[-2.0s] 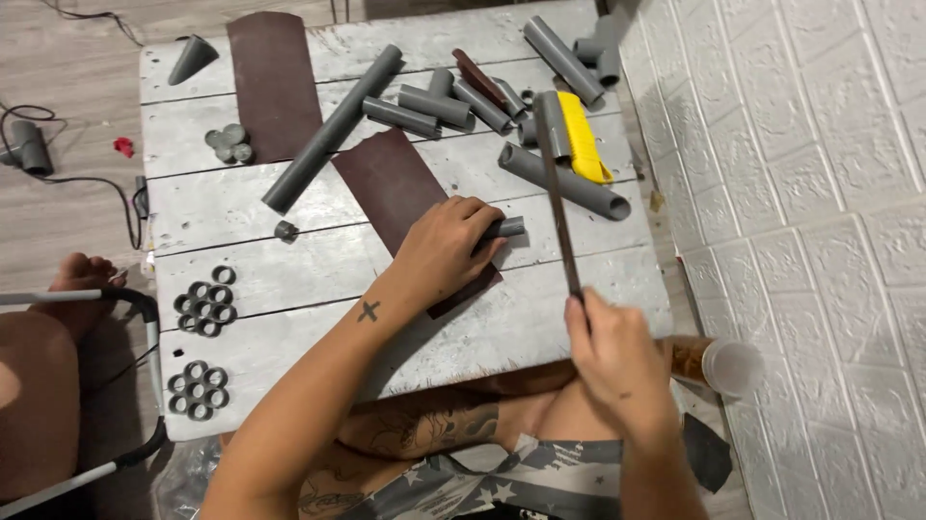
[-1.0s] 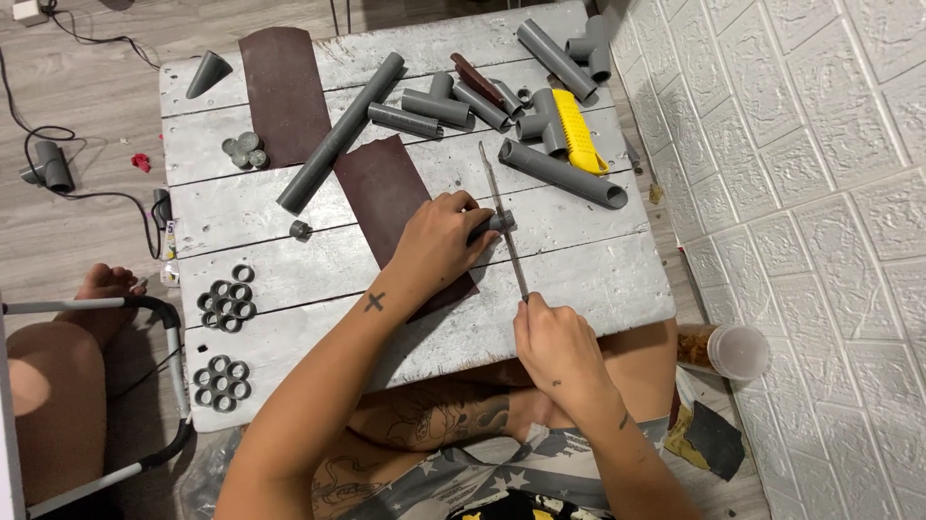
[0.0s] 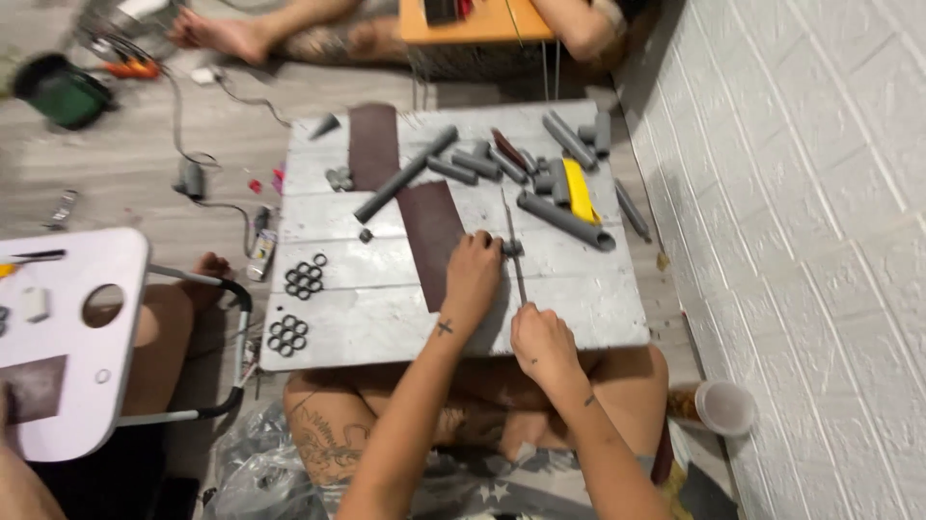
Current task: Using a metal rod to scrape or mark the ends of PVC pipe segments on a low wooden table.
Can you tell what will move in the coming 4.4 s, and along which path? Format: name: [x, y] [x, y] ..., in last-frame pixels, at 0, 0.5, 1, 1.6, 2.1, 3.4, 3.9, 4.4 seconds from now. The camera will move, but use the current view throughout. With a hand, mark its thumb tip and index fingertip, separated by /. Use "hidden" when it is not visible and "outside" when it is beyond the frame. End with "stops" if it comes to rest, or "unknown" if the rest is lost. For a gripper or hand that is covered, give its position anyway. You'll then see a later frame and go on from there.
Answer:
left hand: [502, 254]/[499, 244] [504, 261]/[501, 248] [508, 256]/[503, 244] [505, 249]/[500, 237] [505, 243]/[498, 232] [503, 239]/[498, 224] [500, 234]/[495, 222] [499, 249]/[493, 237]

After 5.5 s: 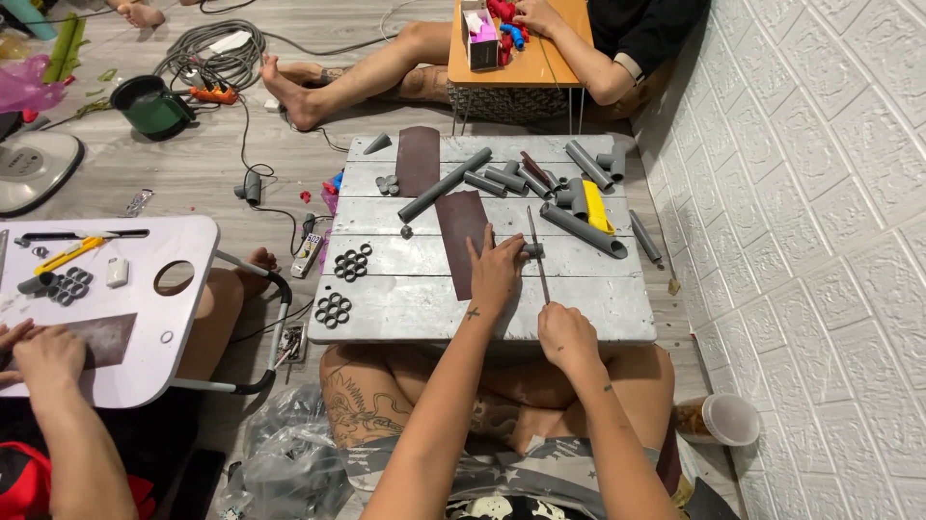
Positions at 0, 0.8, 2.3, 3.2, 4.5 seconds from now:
left hand: [528, 253]/[523, 243] [528, 253]/[522, 242] [565, 257]/[571, 232] [345, 276]/[318, 259] [361, 279]/[323, 257]
right hand: [552, 309]/[552, 332] [549, 306]/[549, 330] [557, 275]/[524, 272] [612, 274]/[638, 252] [612, 271]/[639, 248]

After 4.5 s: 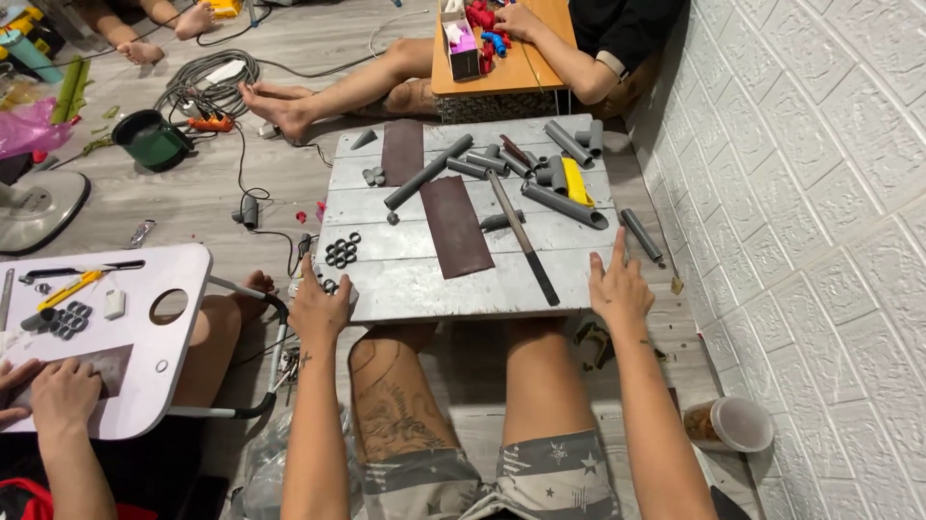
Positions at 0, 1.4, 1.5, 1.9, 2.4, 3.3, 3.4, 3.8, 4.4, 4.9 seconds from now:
hacksaw blade with black grip: [522, 238] [522, 238] [515, 235] [527, 226] [446, 131] [446, 120] [446, 120] [463, 130] [572, 223] [516, 216]
short narrow gray PVC pipe: [502, 220] [502, 220] [506, 238] [500, 224] [433, 171] [436, 163] [438, 162] [449, 178] [471, 265] [502, 253]
low white wooden plank table: [470, 217] [468, 245] stops
left hand: [346, 277]/[308, 257] [469, 250]/[465, 227] [498, 253]/[493, 242] [493, 235]/[491, 233] [443, 177]/[440, 174] [445, 170]/[442, 160] [446, 170]/[442, 159] [459, 189]/[455, 176] [478, 277]/[477, 274] [500, 271]/[496, 258]
right hand: [595, 255]/[623, 231] [537, 303]/[553, 279] [532, 311]/[550, 285] [552, 288]/[555, 276] [490, 191]/[496, 187] [488, 193]/[486, 198] [488, 193]/[486, 198] [506, 207]/[509, 214] [572, 320]/[564, 322] [548, 311]/[552, 318]

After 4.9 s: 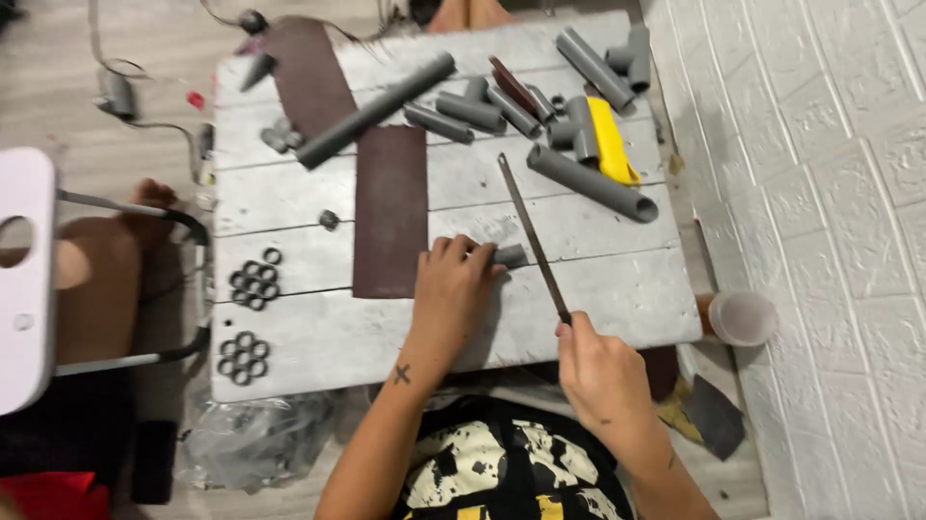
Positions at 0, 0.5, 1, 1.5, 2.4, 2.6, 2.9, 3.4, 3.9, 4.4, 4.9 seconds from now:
hacksaw blade with black grip: [534, 240] [509, 211] [507, 202] [499, 227] [513, 238] [513, 244] [514, 248] [493, 212] [496, 217] [496, 221] [491, 224]
short narrow gray PVC pipe: [502, 257] [504, 228] [500, 226] [495, 241] [510, 250] [507, 245] [500, 239] [503, 247] stops
left hand: [498, 268]/[493, 248] [503, 245]/[498, 221] [503, 241]/[495, 224] [490, 252]/[487, 231] [501, 264]/[498, 247] [501, 259]/[495, 237] [495, 254]/[489, 230] [503, 263]/[493, 244] [505, 262]/[495, 242] [504, 266]/[495, 245] [501, 269]/[492, 246]
right hand: [566, 335]/[570, 343] [544, 319]/[546, 321] [543, 306]/[540, 319] [536, 326]/[547, 326] [544, 343]/[557, 342] [548, 348]/[560, 348] [552, 359]/[556, 362] [534, 316]/[535, 330] [539, 316]/[546, 333] [537, 321]/[546, 336] [534, 323]/[541, 342]

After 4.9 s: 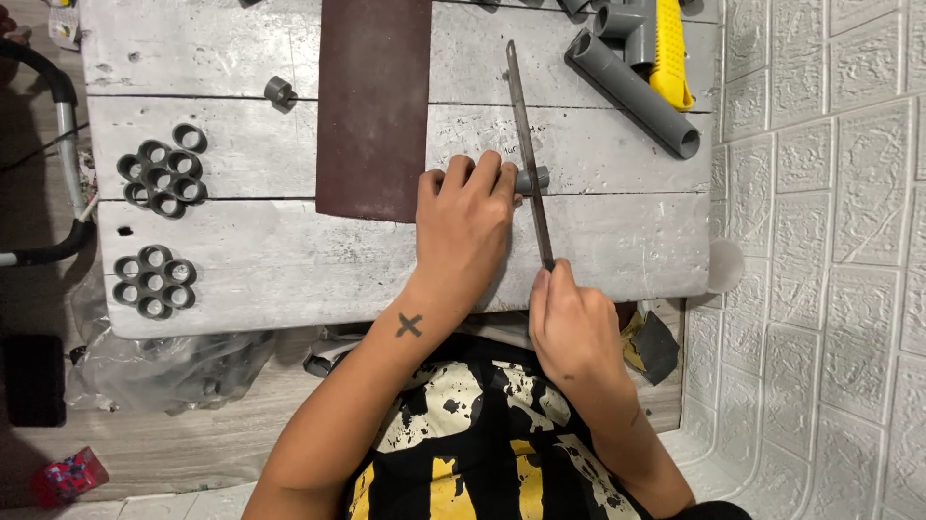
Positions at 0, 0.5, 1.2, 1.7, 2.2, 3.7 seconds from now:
hacksaw blade with black grip: [530, 159] [532, 187] [544, 235] [541, 213] [520, 133] [525, 136]
right hand: [545, 273]/[545, 289] [551, 297]/[548, 307] [562, 346]/[562, 350] [563, 326]/[567, 325] [546, 243]/[548, 267] [548, 250]/[551, 267]

